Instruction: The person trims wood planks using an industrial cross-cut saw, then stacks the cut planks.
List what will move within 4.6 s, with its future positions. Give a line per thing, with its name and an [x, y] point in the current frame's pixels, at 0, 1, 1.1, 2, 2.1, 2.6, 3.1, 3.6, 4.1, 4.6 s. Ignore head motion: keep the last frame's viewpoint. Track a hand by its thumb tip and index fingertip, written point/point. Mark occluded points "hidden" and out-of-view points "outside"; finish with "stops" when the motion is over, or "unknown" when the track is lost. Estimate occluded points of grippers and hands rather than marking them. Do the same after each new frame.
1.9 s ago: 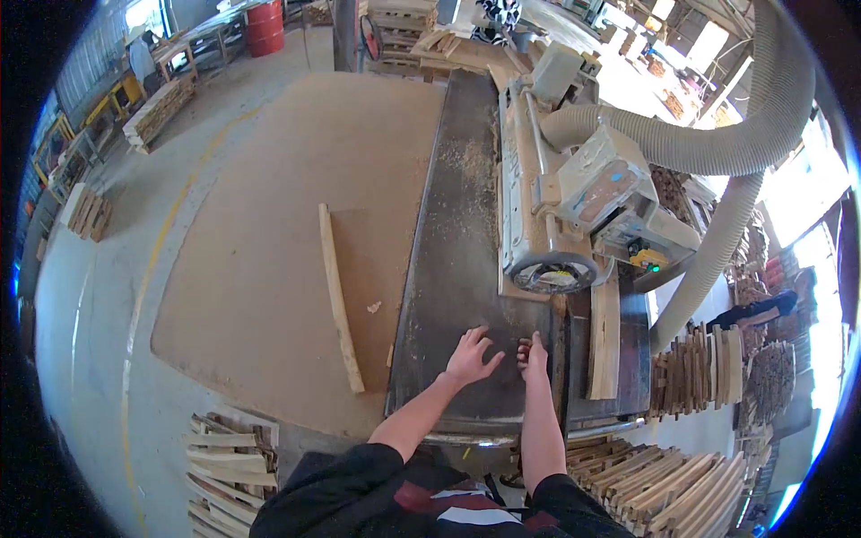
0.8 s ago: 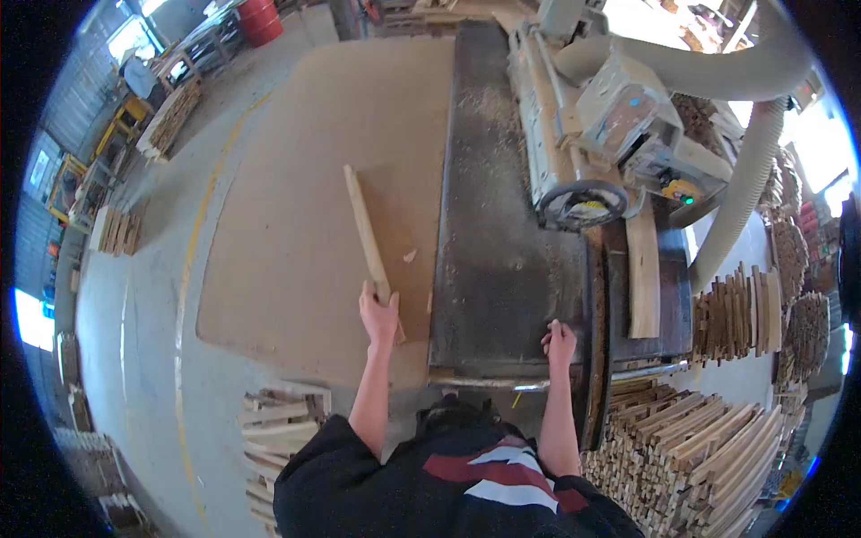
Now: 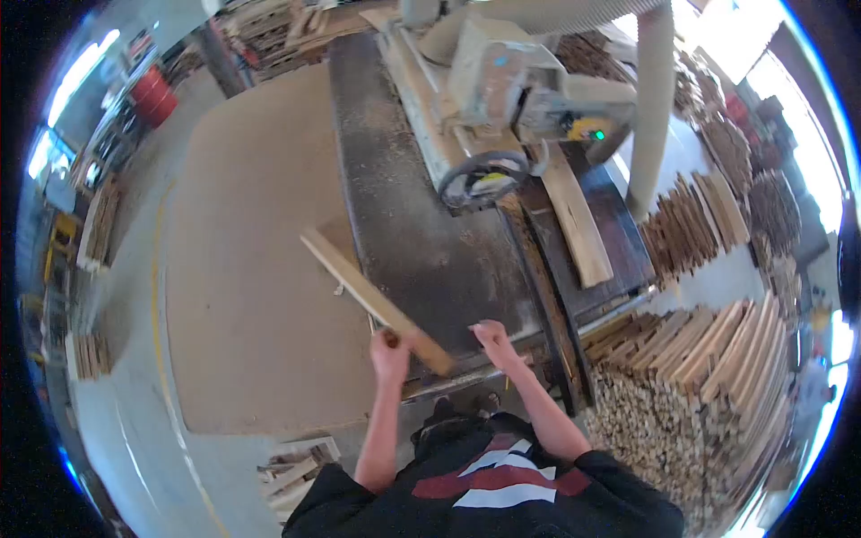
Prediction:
long narrow wood strip: [374, 300] [582, 296] [579, 295] [553, 296] stops
wide light wood plank: hidden hidden hidden hidden hidden hidden outside outside [358, 151] [538, 298]
left hand: [410, 338]/[399, 334] [471, 391]/[462, 381] [474, 391]/[465, 382] [434, 306]/[425, 298] [433, 307]/[424, 298] [434, 308]/[426, 301] [433, 310]/[426, 302] [406, 273]/[398, 264] [372, 182]/[347, 160] [483, 341]/[460, 325]
right hand: [477, 330]/[478, 330] [601, 359]/[609, 351] [601, 360]/[609, 353] [572, 346]/[579, 344] [569, 339]/[576, 335] [579, 334]/[585, 332] [579, 333]/[580, 338] [576, 333]/[576, 335] [575, 330]/[578, 330] [514, 382]/[512, 381]

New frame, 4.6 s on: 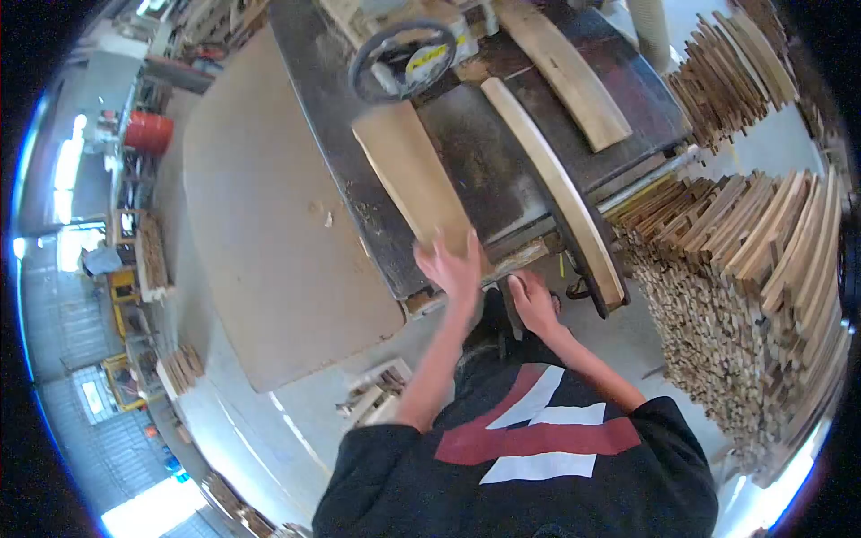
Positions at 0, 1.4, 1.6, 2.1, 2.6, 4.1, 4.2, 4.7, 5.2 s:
wide light wood plank: [417, 182] [402, 96] [397, 89] hidden hidden hidden hidden hidden hidden
wide brown wood plank: hidden [245, 64] [245, 64] [272, 91] [410, 229] [444, 139] [435, 130] [407, 116] [397, 121]
left hand: [468, 237]/[434, 223] [418, 116]/[406, 110] [332, 101]/[303, 101] [351, 131]/[328, 124] [436, 242]/[407, 251] [481, 156]/[450, 167] [473, 145]/[444, 156] [464, 135]/[437, 146] [462, 138]/[435, 146]
right hand: [512, 281]/[515, 279] [486, 128]/[483, 152] [465, 103]/[464, 128] [452, 128]/[451, 140] [485, 273]/[490, 270] [529, 201]/[520, 228] [522, 190]/[513, 216] [518, 179]/[508, 206] [514, 179]/[510, 206]

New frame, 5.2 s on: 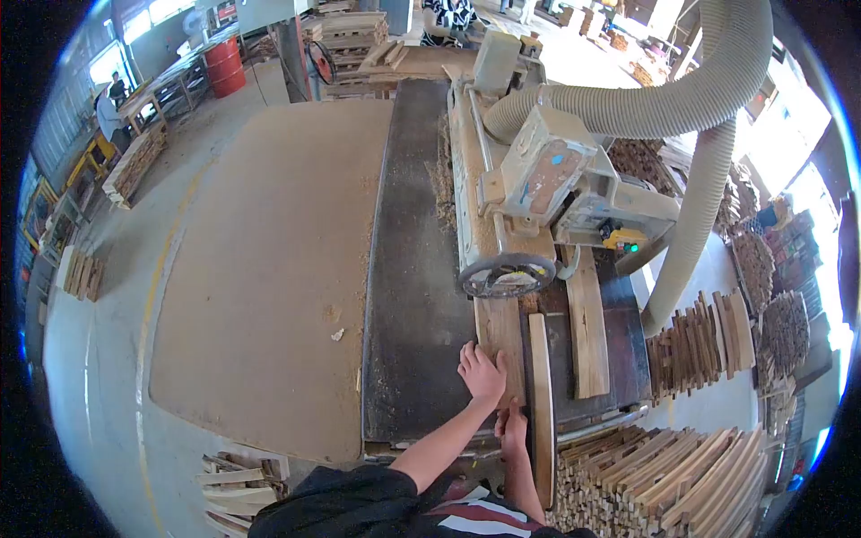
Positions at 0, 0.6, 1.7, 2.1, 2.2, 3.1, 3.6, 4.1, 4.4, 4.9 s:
bundle of smooth wood planks: hidden hidden [250, 515] [250, 515] [250, 515] [250, 515] [243, 517] [260, 520] [281, 519] [262, 527]
left hand: [500, 352]/[475, 345] [472, 370]/[464, 356] outside outside outside outside [250, 532]/outside [276, 534]/outside outside outside/[284, 536]
right hand: [516, 399]/[502, 416] [514, 334]/[498, 351] [470, 395]/[471, 401] [394, 458]/[409, 447] [384, 463]/[394, 450] [240, 479]/[247, 467] [246, 493]/[255, 486] [265, 508]/[271, 499] [282, 497]/[296, 500] [263, 521]/[272, 511]

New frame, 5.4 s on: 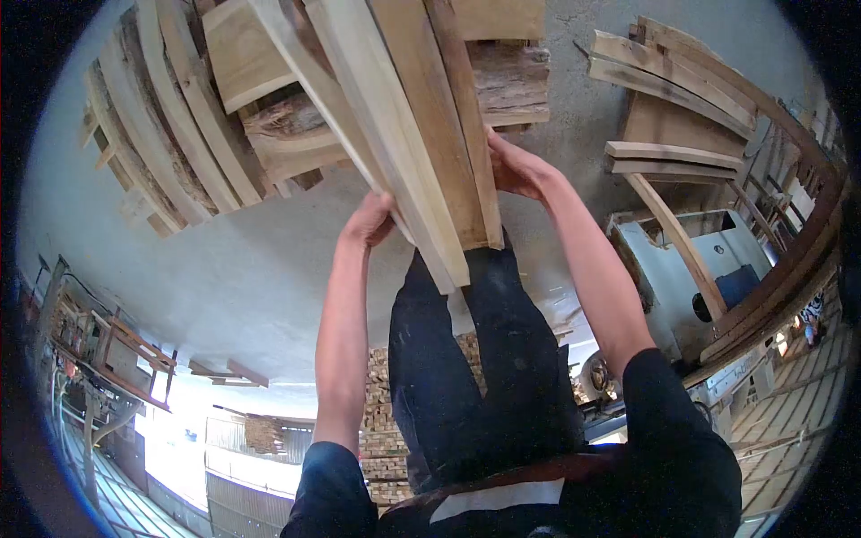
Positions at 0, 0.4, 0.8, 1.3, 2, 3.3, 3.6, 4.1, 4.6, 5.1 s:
bundle of smooth wood planks: [401, 128] [379, 123] [465, 228] [742, 372] [748, 384] [752, 362] stops
bundle of bark-edged planks: [171, 124] [171, 124] [171, 124] [171, 124] [171, 124] [156, 89] [162, 110] [194, 141] [190, 129] [179, 306]
left hand: [403, 179]/[410, 176] [422, 210]/[402, 184] [498, 413]/[445, 360] [708, 464]/[723, 419] [669, 430]/[668, 409] [175, 185]/[147, 195] [178, 215]/[154, 209] [180, 222]/[189, 213] [197, 210]/[209, 198] [211, 440]/[209, 382]
right hand: [488, 121]/[460, 140] [484, 141]/[443, 150] [561, 320]/[525, 297] [705, 435]/[707, 409] [749, 423]/[755, 405] [177, 171]/[213, 142] [200, 216]/[228, 195] [223, 200]/[245, 184] [184, 225]/[203, 197] [232, 446]/[223, 391]

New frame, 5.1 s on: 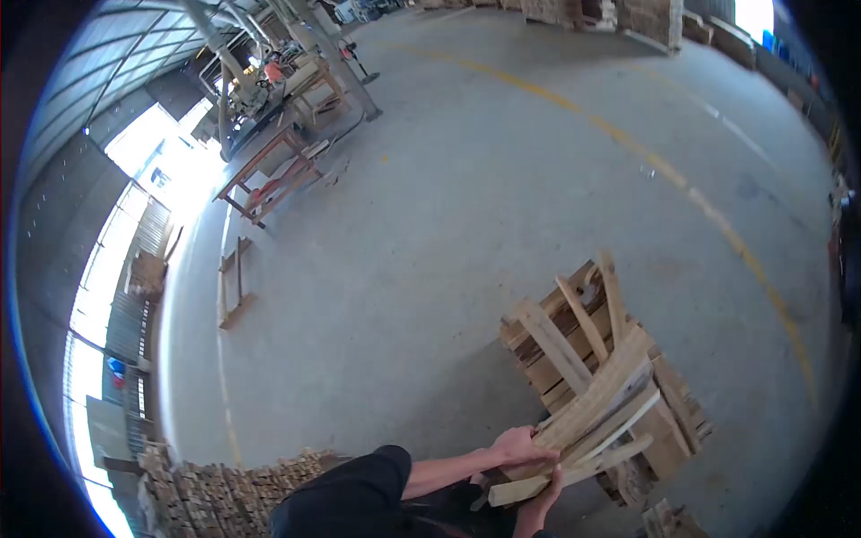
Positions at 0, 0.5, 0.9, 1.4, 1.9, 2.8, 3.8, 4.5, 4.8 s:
bundle of bark-edged planks: [592, 420] outside hidden hidden hidden hidden hidden hidden hidden
thin wood strips: [583, 319] [583, 319] [583, 319] [583, 319] [596, 314] [579, 379] hidden hidden hidden
pale tapered plank: [554, 344] [554, 344] [554, 344] [554, 344] [554, 344] [695, 499] hidden hidden hidden
bundle of wide wavy-edged slabs: [659, 430] [659, 430] [659, 430] [659, 430] [659, 430] [659, 430] [659, 430] [679, 427] [675, 433]
left hand: [559, 445]/[541, 430] outside unknown
right hand: [563, 459]/[555, 444] outside unknown

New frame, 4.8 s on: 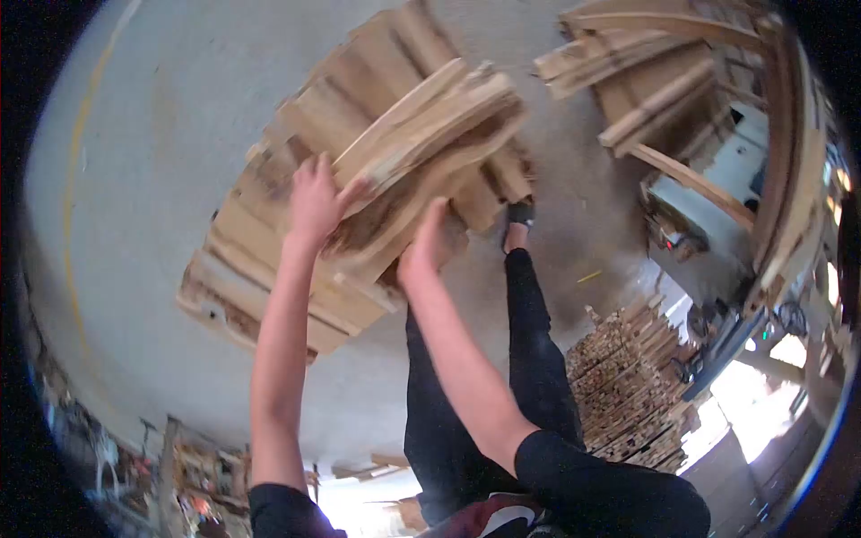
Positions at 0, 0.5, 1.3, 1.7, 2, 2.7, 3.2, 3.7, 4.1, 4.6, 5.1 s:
bundle of wide wavy-edged slabs: [417, 161] [439, 202] [836, 198] [827, 202] stops
flat tan board: [264, 302] [264, 302] [264, 302] [264, 302] [264, 302] [319, 324] [324, 286] [299, 340] [352, 443] hidden [818, 146]
slab with dark bark: hidden hidden [331, 224] [331, 224] [331, 224] [331, 224] [325, 226] [318, 288] [428, 372] [831, 305] [772, 363]
left hand: [364, 182]/[329, 152] [435, 307]/[411, 279] unknown
right hand: [435, 199]/[428, 211] [478, 259]/[458, 253] unknown

